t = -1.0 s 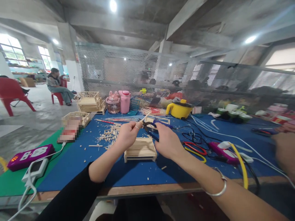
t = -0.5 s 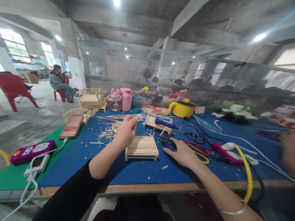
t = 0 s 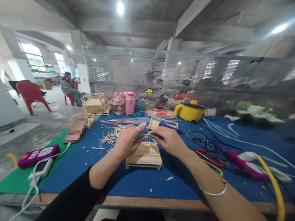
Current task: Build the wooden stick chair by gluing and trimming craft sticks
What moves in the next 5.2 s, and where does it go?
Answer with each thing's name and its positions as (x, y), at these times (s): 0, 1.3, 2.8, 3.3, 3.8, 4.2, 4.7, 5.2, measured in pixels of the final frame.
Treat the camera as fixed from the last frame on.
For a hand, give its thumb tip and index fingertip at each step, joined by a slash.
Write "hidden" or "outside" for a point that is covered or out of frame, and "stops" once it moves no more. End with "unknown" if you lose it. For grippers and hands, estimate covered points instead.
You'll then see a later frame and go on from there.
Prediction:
left hand: (141, 132)/(144, 123) (132, 136)/(132, 135) (132, 135)/(132, 137) (132, 135)/(131, 136) (131, 131)/(130, 136) (133, 135)/(130, 137) stops
right hand: (152, 135)/(149, 135) (153, 137)/(151, 138) (158, 138)/(155, 137) (157, 139)/(155, 138) (157, 138)/(154, 138) (158, 138)/(155, 138) (158, 140)/(154, 139) (156, 138)/(154, 139)

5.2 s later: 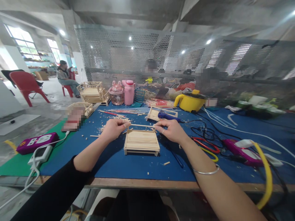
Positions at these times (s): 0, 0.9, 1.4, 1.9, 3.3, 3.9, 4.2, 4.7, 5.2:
thin wooden craft stick: (142, 126) (146, 128) (119, 111) hidden (124, 115) (121, 113) stops
blue hot glue gun: (167, 117) (167, 117) (166, 115) (169, 109) (174, 116) (172, 109) (151, 110) (142, 113) (143, 113)
left hand: (131, 124)/(130, 124) (139, 127)/(141, 130) (120, 112)/(121, 116) unknown
right hand: (155, 127)/(153, 128) (156, 127)/(153, 127) (165, 119)/(165, 117) (169, 116)/(167, 112) (174, 119)/(180, 127) (172, 112)/(174, 118) (150, 114)/(153, 118) (141, 116)/(146, 122) (141, 116)/(146, 121)

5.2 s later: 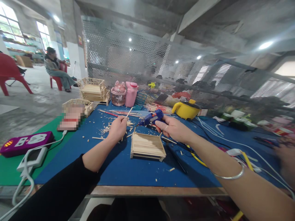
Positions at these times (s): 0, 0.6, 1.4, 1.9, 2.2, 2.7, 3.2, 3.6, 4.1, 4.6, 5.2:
thin wooden craft stick: (128, 115) (127, 115) (154, 126) (162, 132) (160, 133) (150, 129) (150, 130) (153, 130) (154, 131) (154, 132) (152, 131)
blue hot glue gun: (153, 119) (166, 110) (170, 122) stops
left hand: (127, 119)/(129, 121) (126, 118)/(129, 120) (141, 126)/(151, 114) (149, 132)/(160, 121) (149, 132)/(159, 120) (128, 114)/(122, 104) (134, 119)/(131, 107) (143, 129)/(149, 121) (145, 128)/(150, 122) (145, 129)/(151, 124) (139, 124)/(143, 113)
right hand: (154, 122)/(157, 127) (168, 114)/(168, 119) (171, 122)/(168, 115) (168, 135)/(166, 133) (169, 135)/(167, 135) (164, 131)/(162, 133) (163, 131)/(161, 132) (162, 131)/(160, 132) (171, 128)/(167, 123) (162, 136)/(158, 136) (165, 135)/(160, 132)

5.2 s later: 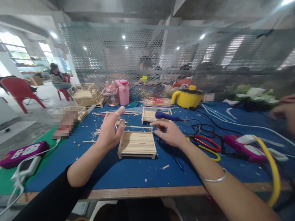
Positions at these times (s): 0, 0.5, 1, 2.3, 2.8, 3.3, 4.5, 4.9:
thin wooden craft stick: (138, 127) (130, 126) (135, 127) stops
left hand: (123, 122)/(125, 109) (114, 126)/(120, 120) (112, 123)/(116, 115) (121, 127)/(121, 117) (113, 124)/(117, 115) (111, 117)/(115, 115) (120, 130)/(121, 125) (122, 128)/(121, 127)
right hand: (156, 130)/(152, 126) (135, 126)/(131, 124) (151, 113)/(147, 108) (153, 127)/(151, 127) (153, 127)/(151, 128) (156, 122)/(153, 121) (156, 126)/(152, 124) (156, 127)/(152, 125)

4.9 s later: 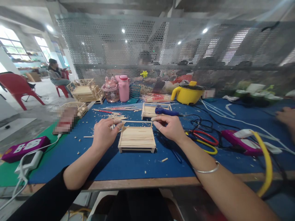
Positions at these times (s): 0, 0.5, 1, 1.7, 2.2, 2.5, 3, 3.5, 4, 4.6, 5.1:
thin wooden craft stick: (137, 122) (137, 121) (137, 122) (137, 122) (137, 122) (144, 122) (146, 123) (146, 123) (137, 123) stops
left hand: (121, 123)/(121, 123) (122, 123)/(121, 123) (122, 123)/(122, 124) (120, 126)/(121, 123) (118, 125)/(125, 112) (138, 126)/(143, 121) (136, 124)/(143, 125) (137, 123)/(144, 123) (115, 114)/(115, 106) (121, 121)/(119, 111) (123, 121)/(120, 112)

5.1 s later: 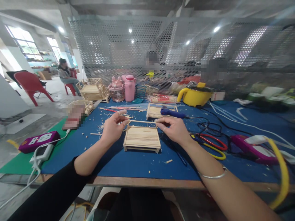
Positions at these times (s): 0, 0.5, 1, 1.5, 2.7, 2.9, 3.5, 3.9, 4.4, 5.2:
left hand: (128, 121)/(126, 111) (128, 121)/(127, 115) (128, 121)/(128, 115) (127, 122)/(128, 116) (129, 121)/(127, 116) (129, 121)/(127, 115) (126, 114)/(127, 117) (132, 120)/(129, 117) (133, 119)/(130, 116) (130, 116)/(130, 116)
right hand: (157, 123)/(155, 123) (161, 121)/(157, 120) (158, 122)/(157, 124) (156, 121)/(157, 124) (156, 121)/(159, 117) (156, 121)/(159, 117) stops

